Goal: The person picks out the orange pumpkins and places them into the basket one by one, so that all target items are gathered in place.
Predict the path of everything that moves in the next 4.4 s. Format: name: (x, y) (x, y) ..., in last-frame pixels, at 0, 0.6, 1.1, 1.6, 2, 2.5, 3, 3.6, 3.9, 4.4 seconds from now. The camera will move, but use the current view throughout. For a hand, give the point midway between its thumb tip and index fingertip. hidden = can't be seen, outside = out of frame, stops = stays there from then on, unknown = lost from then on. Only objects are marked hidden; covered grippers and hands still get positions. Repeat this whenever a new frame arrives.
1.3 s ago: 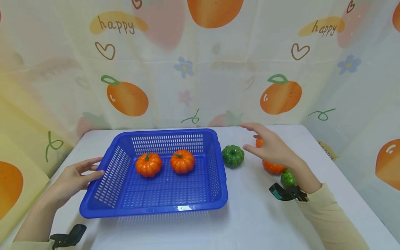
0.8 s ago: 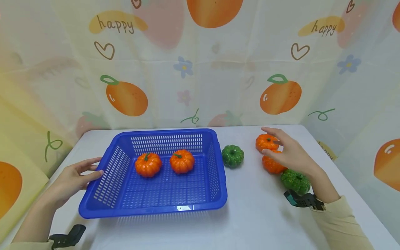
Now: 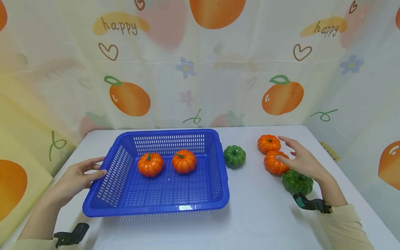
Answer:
orange pumpkin: (276, 162) (276, 162) (277, 162) (275, 163) (273, 161) (266, 151) (259, 144) (236, 133) (218, 132) (191, 137)
right hand: (273, 148) (272, 153) (271, 157) (270, 160) (268, 158) (261, 149) (253, 142) (232, 130) (214, 130) (187, 135)

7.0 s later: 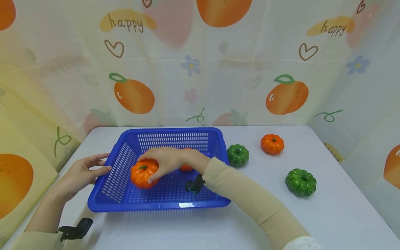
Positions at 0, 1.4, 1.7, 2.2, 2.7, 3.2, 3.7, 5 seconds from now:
orange pumpkin: (146, 174) (145, 188) stops
right hand: (140, 172) (140, 185) (140, 187) (139, 186) (139, 186) (138, 186) (140, 177) (172, 145)

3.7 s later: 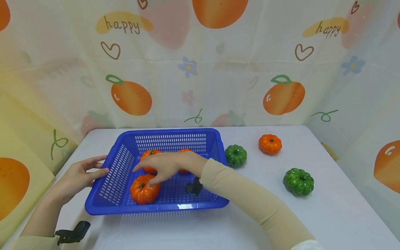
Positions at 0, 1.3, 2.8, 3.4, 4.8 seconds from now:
right hand: (137, 179) (170, 146) (232, 126) (246, 125) (265, 138)

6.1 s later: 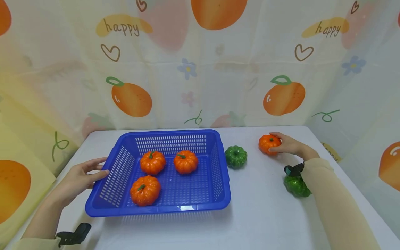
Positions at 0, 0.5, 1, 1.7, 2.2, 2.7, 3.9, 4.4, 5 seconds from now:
orange pumpkin: (270, 144) (266, 143) (262, 137) (255, 133) (246, 131) (236, 133) (204, 143) (193, 154) (183, 166)
right hand: (264, 141) (261, 139) (257, 135) (249, 131) (241, 129) (232, 132) (199, 142) (188, 152) (177, 164)

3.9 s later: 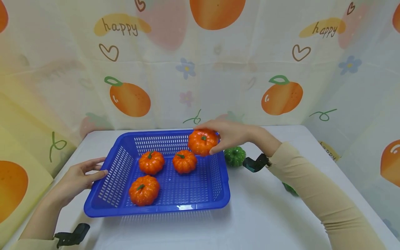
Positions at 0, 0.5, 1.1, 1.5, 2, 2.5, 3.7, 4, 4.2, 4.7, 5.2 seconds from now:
orange pumpkin: (203, 142) (193, 153) (182, 165) (179, 171) (179, 177) (180, 182) (184, 189) stops
right hand: (198, 141) (187, 152) (176, 164) (173, 170) (173, 176) (174, 181) (176, 185) (175, 186) (175, 185) (175, 176) (179, 171)

